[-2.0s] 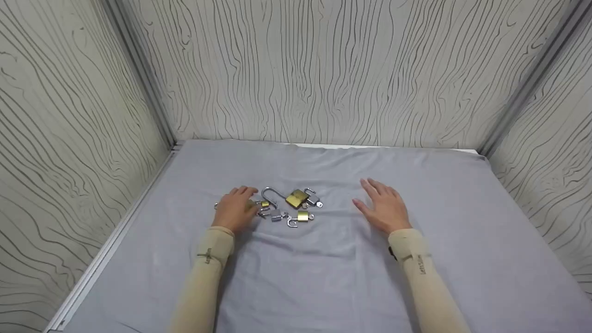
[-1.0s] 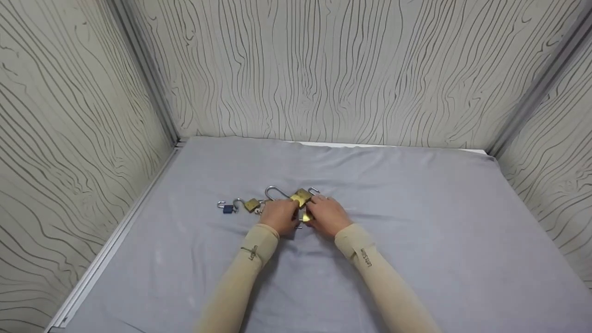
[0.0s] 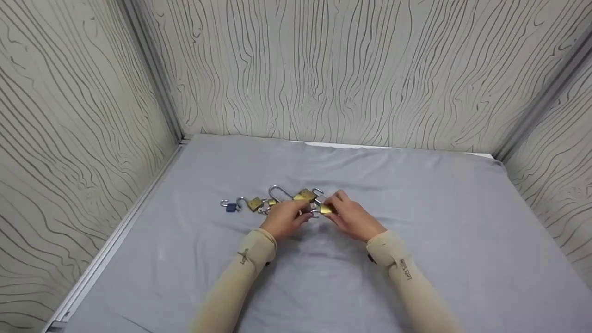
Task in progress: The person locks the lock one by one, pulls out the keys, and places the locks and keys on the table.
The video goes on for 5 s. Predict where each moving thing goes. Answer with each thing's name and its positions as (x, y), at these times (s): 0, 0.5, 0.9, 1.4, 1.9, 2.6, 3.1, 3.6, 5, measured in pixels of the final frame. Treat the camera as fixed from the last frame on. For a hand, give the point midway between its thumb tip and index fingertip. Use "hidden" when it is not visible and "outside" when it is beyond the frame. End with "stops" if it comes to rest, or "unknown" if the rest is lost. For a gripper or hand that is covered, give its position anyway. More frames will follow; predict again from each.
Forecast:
small silver key: hidden hidden hidden hidden hidden hidden hidden (348, 216) (398, 229)
right hand: (330, 218) (332, 222) (331, 221) (332, 223) (331, 226) (341, 225) (344, 228) (355, 227) (404, 235)

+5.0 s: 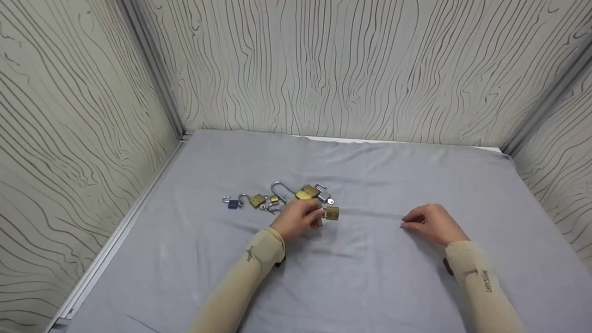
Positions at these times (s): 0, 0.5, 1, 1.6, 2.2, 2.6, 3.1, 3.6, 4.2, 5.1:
medium brass padlock: (331, 214) (331, 213) (331, 213) (345, 212) (367, 211) (388, 213) (389, 222) stops
left hand: (331, 223) (330, 223) (331, 223) (344, 221) (365, 218) (380, 233) (383, 243) (385, 246) (385, 248) (336, 202)
right hand: (409, 232) (412, 235) (411, 235) (360, 220) (371, 221) (392, 223) (394, 231) (396, 234) (395, 233) (357, 203)

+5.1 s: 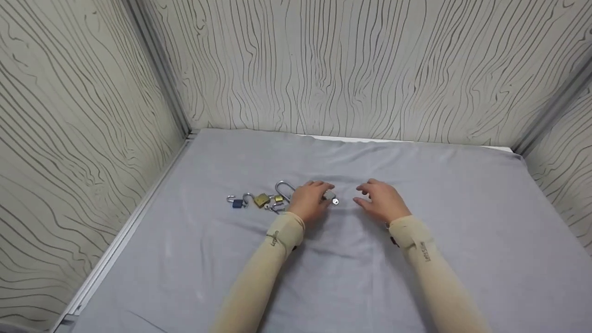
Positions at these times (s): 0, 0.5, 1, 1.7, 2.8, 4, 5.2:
gray steel padlock: (329, 195) (329, 193) (333, 191) (338, 196) (341, 195) (346, 201) (346, 202)
round-headed silver key: (335, 201) (338, 197) (342, 193) (347, 196) hidden hidden hidden
left hand: (340, 202) (332, 201) (328, 197) (333, 203) (337, 205) (341, 207) (346, 209)
right hand: (362, 203) (340, 206) (345, 201) (347, 206) (351, 203) (355, 212) (356, 211)

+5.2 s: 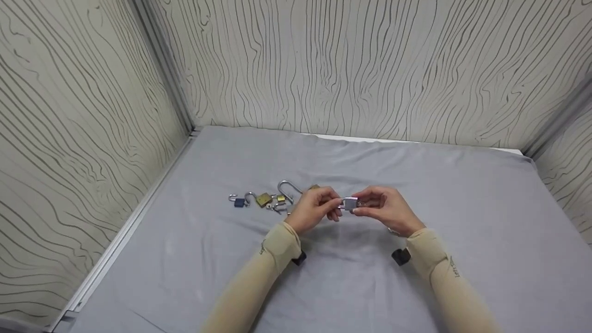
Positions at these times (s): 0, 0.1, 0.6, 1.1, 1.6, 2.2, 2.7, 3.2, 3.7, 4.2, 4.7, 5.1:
round-headed silver key: hidden hidden hidden hidden (356, 210) (356, 209) (356, 208) (355, 208) (355, 210) (357, 209) (366, 201) (380, 199)
right hand: (359, 213) (359, 214) (360, 213) (358, 212) (362, 217) (361, 218) (361, 217) (362, 215) (363, 218) (368, 220) (376, 213) (390, 210)

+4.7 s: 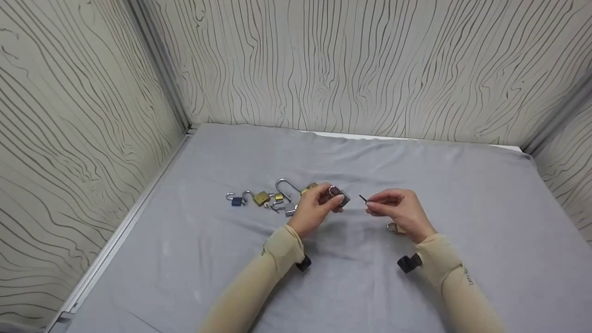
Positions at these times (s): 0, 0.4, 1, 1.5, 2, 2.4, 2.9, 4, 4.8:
gray steel padlock: (340, 197) (341, 199) (343, 202) (344, 202) (344, 202) (345, 202) (353, 203) (397, 205) (396, 214)
round-headed silver key: (364, 200) (378, 197) (401, 205) (412, 214) (413, 219) (414, 219) hidden hidden hidden
left hand: (351, 206) (352, 208) (353, 210) (353, 211) (353, 211) (354, 211) (363, 211) (392, 224) (392, 233)
right hand: (375, 211) (388, 208) (412, 213) (423, 222) (423, 227) (424, 225) (389, 215) (403, 215) (404, 223)

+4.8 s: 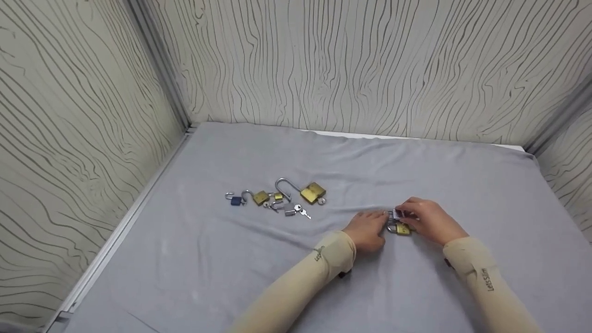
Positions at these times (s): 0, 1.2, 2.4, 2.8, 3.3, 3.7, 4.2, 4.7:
large long-shackle brass padlock with key: (313, 192) (313, 192) (309, 194) (326, 186) (339, 187) (343, 194) (351, 193) (352, 194)
left hand: (392, 233) (337, 197) (292, 199) (300, 188) (315, 188) (320, 184) (326, 192) (326, 196)
right hand: (405, 223) (379, 205) (321, 202) (338, 193) (347, 194) (350, 196) (355, 193) (355, 194)

